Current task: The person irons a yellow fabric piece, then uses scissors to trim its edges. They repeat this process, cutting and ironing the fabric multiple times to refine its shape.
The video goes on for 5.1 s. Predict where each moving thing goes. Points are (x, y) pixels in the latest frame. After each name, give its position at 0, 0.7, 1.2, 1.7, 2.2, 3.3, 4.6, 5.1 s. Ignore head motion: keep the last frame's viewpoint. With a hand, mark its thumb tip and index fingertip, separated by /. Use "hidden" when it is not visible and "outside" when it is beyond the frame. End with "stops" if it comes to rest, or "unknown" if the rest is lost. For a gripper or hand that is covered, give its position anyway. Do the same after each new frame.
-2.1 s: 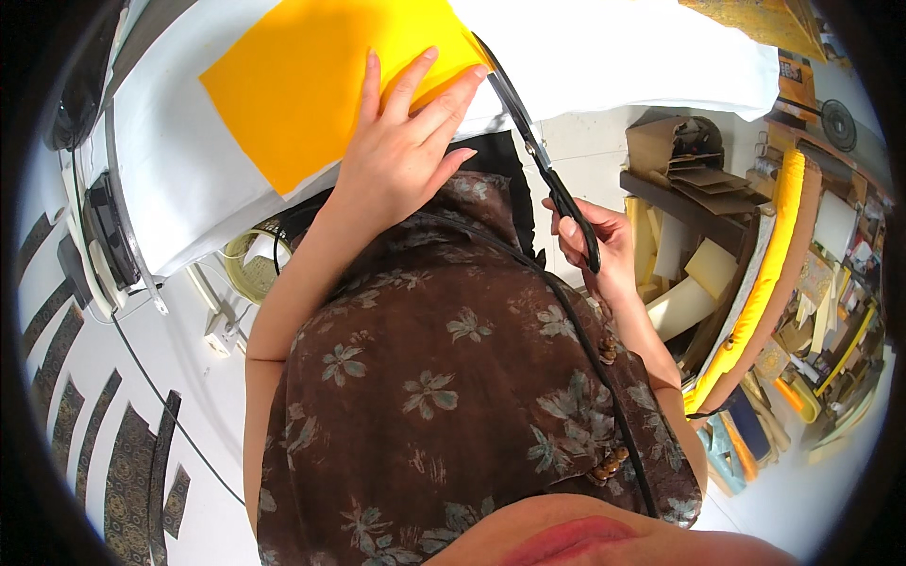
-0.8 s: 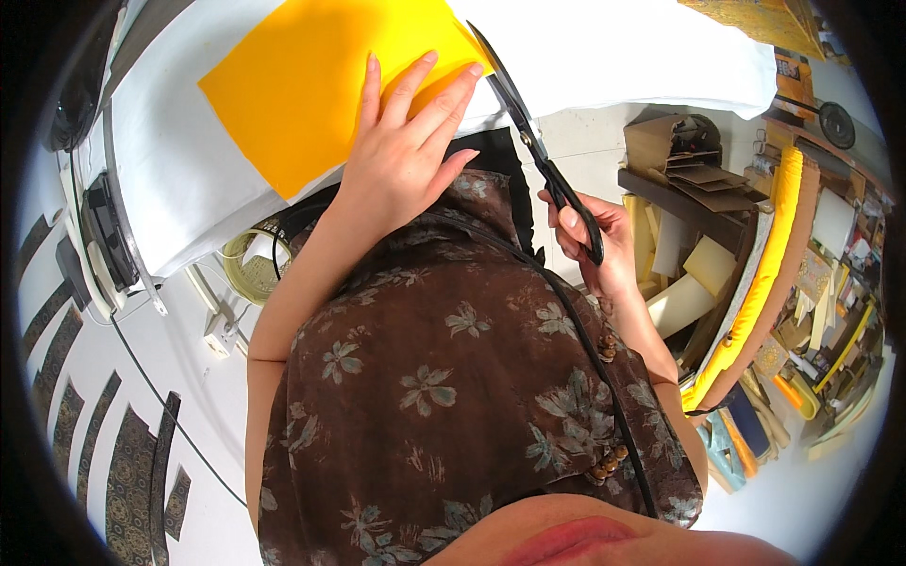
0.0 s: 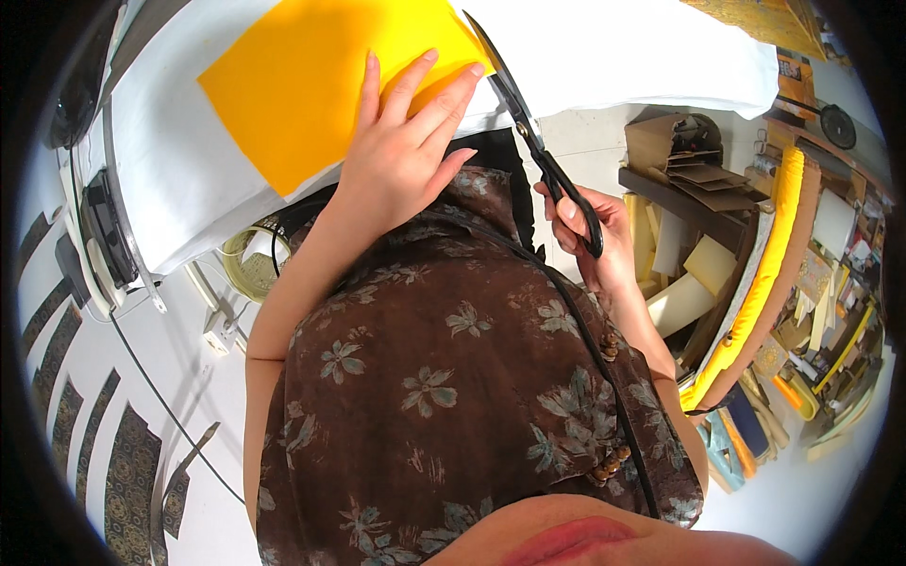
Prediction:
plain yellow fabric piece: (337, 68) (340, 71) (340, 70) (356, 72) (360, 73) (389, 89) (230, 76) (301, 49)
large black scissors: (531, 134) (529, 131) (528, 131) (524, 120) (523, 114) (539, 101) (685, 116) (582, 76)
left hand: (462, 150)/(470, 87) (461, 153)/(473, 92) (461, 155)/(472, 91) (467, 162)/(483, 100) (474, 167)/(490, 106) (484, 194)/(520, 141) (593, 228)/(602, 199) (365, 110)/(346, 64)
right hand: (554, 200)/(537, 186) (552, 201)/(538, 184) (547, 201)/(536, 184) (542, 194)/(532, 178) (539, 186)/(529, 172) (547, 148)/(531, 142) (666, 201)/(653, 149) (591, 168)/(577, 123)

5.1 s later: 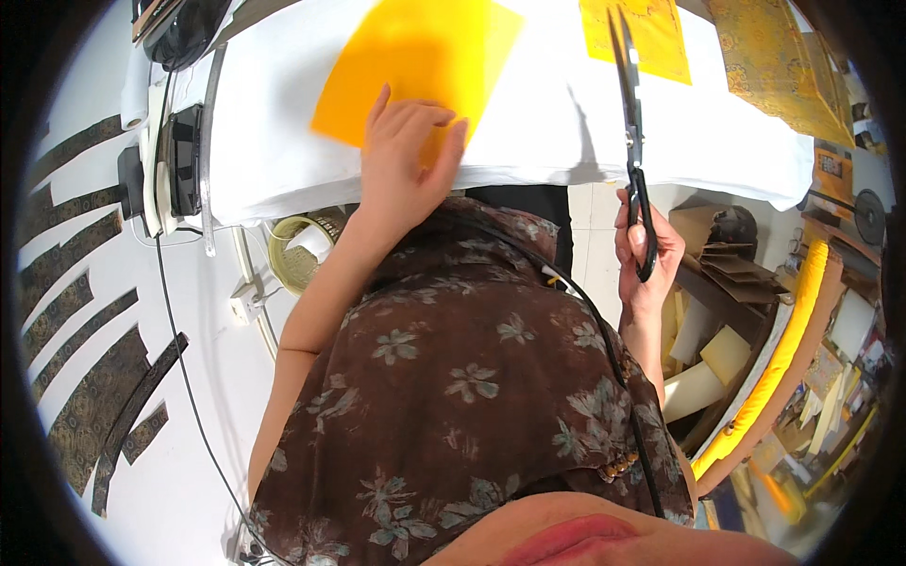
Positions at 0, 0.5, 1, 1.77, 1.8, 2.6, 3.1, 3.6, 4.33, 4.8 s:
plain yellow fabric piece: (418, 71) (449, 89) (443, 93) (441, 94) (441, 94) (441, 92) (442, 92) (442, 92) (449, 92) (457, 97)
large black scissors: (634, 149) (616, 187) (581, 214) (581, 206) (581, 206) (582, 205) (580, 189) (579, 189) (576, 175) (577, 168)
left hand: (454, 139)/(448, 96) (487, 149)/(482, 95) (528, 190)/(550, 143) (530, 191)/(549, 137) (530, 191)/(550, 137) (530, 190)/(545, 130) (530, 191)/(547, 132) (529, 192)/(547, 132) (527, 202)/(552, 142) (527, 209)/(557, 153)
right hand: (629, 227)/(624, 190) (616, 245)/(610, 225) (588, 282)/(579, 260) (583, 270)/(578, 249) (583, 270)/(578, 250) (582, 269)/(579, 250) (584, 250)/(576, 234) (578, 252)/(574, 235) (577, 238)/(570, 223) (578, 230)/(572, 216)

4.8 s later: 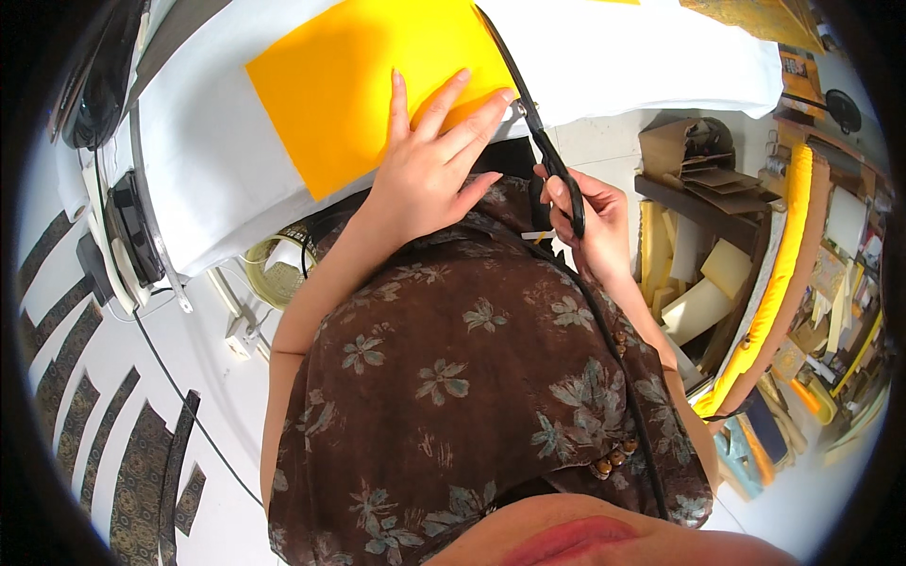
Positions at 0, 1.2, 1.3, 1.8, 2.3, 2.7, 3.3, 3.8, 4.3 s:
plain yellow fabric piece: (378, 76) (392, 84) (394, 86) (395, 89) (328, 79) (321, 77) (304, 70) (304, 83) (305, 82)
large black scissors: (531, 117) (539, 111) (538, 104) (533, 92) (555, 94) (671, 102) (555, 124) (513, 140) (508, 132)
left hand: (487, 173)/(504, 106) (496, 189)/(519, 128) (496, 191)/(521, 132) (494, 196)/(520, 138) (431, 154)/(426, 122) (591, 227)/(606, 204) (398, 112)/(382, 75) (443, 139)/(428, 90) (446, 139)/(435, 82)
right hand: (546, 183)/(537, 169) (552, 170)/(538, 160) (551, 164)/(538, 154) (549, 150)/(535, 146) (578, 153)/(554, 138) (666, 196)/(644, 139) (584, 203)/(576, 174) (546, 211)/(531, 185) (541, 203)/(527, 178)

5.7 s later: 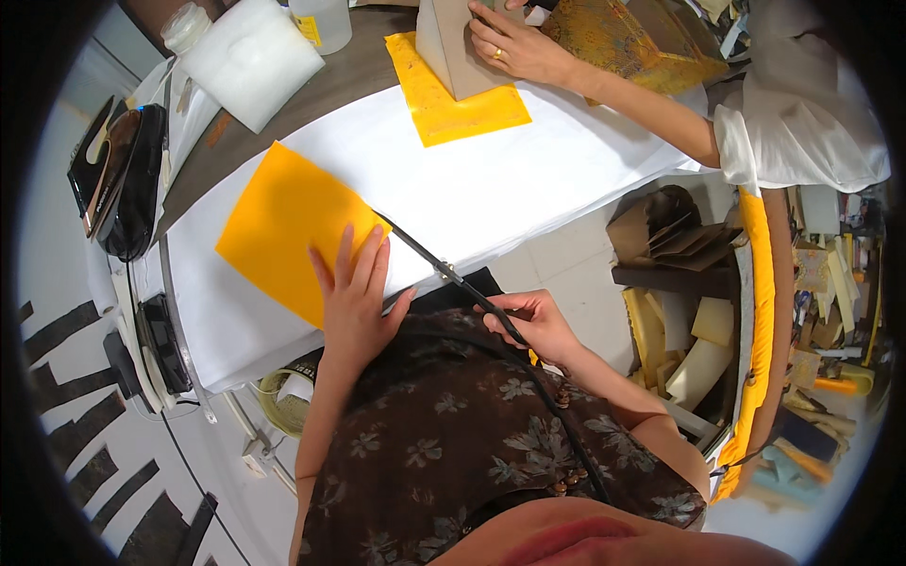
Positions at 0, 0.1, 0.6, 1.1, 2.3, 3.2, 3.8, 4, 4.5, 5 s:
large black scissors: (450, 275) (450, 274) (450, 274) (450, 275) (484, 276) (388, 156) (408, 158) stops
left hand: (402, 295)/(383, 242) (402, 296)/(383, 241) (400, 293)/(383, 242) (399, 294)/(384, 244) (399, 290)/(384, 240) (370, 297)/(365, 243) (371, 297)/(370, 240) (377, 296)/(375, 241) (378, 298)/(375, 243) (388, 292)/(378, 239)
right hand: (483, 320)/(475, 312) (482, 319)/(474, 310) (481, 320)/(471, 310) (481, 320)/(472, 310) (520, 329)/(512, 308) (425, 180)/(420, 170) (464, 117)/(458, 89) (472, 54)/(472, 20) (469, 51)/(474, 18) (526, 150)/(522, 147)

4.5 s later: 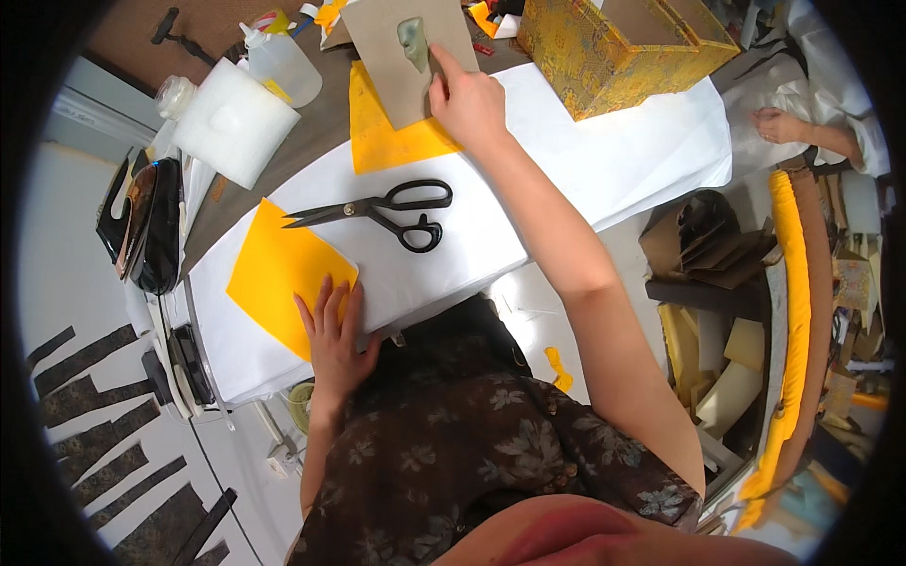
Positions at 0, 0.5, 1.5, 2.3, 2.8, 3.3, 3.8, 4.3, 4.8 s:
large black scissors: (368, 209) (368, 209) (368, 195) (437, 320) (409, 310) (413, 309) stops
left hand: (370, 331)/(358, 284) (379, 326)/(362, 280) (391, 321)/(364, 279) stops
right hand: (436, 80)/(435, 44) (465, 198)/(455, 198) (420, 217)/(415, 185) (494, 356)/(490, 341) (466, 345)/(464, 334) (470, 348)/(467, 334) stops

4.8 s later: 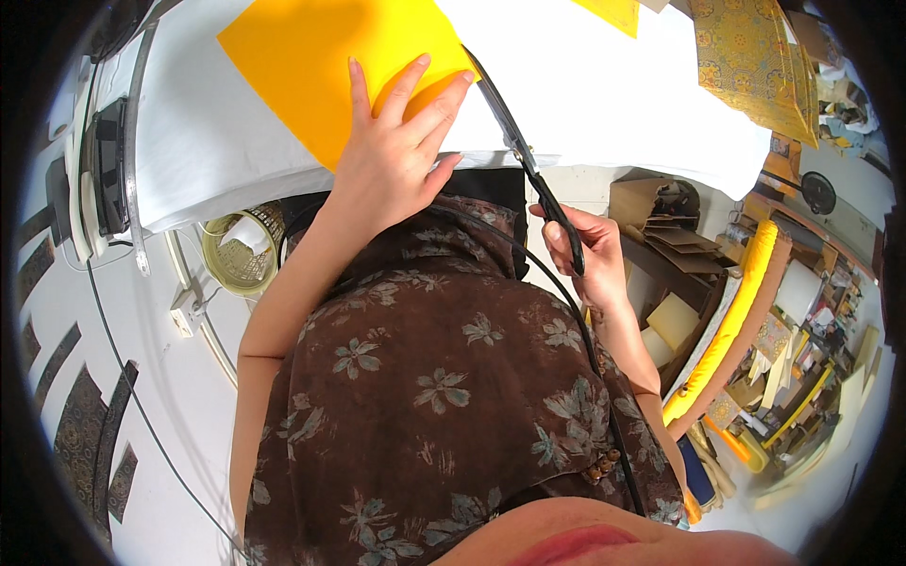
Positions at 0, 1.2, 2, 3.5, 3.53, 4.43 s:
plain yellow fabric piece: hidden hidden (358, 59) (393, 67) (397, 68) (409, 74)
large black scissors: (525, 158) (515, 142) (511, 134) (517, 110) (519, 111) (516, 81)
right hand: (544, 227)/(531, 208) (531, 212)/(521, 195) (527, 196)/(510, 183) (531, 166)/(511, 163) (532, 163)/(512, 160) (523, 119)/(502, 125)

